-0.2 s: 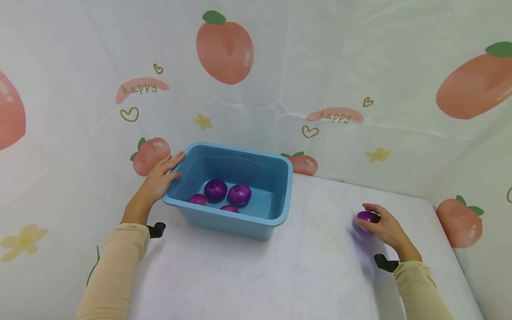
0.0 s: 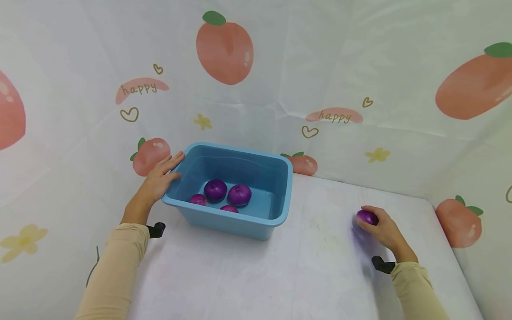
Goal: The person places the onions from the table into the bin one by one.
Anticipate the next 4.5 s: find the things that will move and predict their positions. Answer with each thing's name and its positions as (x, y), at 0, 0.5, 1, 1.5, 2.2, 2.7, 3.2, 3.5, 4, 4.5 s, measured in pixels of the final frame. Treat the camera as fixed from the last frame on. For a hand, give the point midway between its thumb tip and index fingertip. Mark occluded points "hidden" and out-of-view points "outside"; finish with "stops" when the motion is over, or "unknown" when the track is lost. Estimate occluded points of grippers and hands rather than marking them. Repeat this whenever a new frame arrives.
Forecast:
purple onion: (366, 219) (361, 218) (353, 217) (343, 196) (310, 172) (267, 153) (231, 162) (221, 167) (226, 188) (228, 194)
right hand: (359, 216) (353, 217) (347, 216) (336, 193) (301, 166) (259, 149) (225, 157) (215, 163) (220, 187) (222, 192)

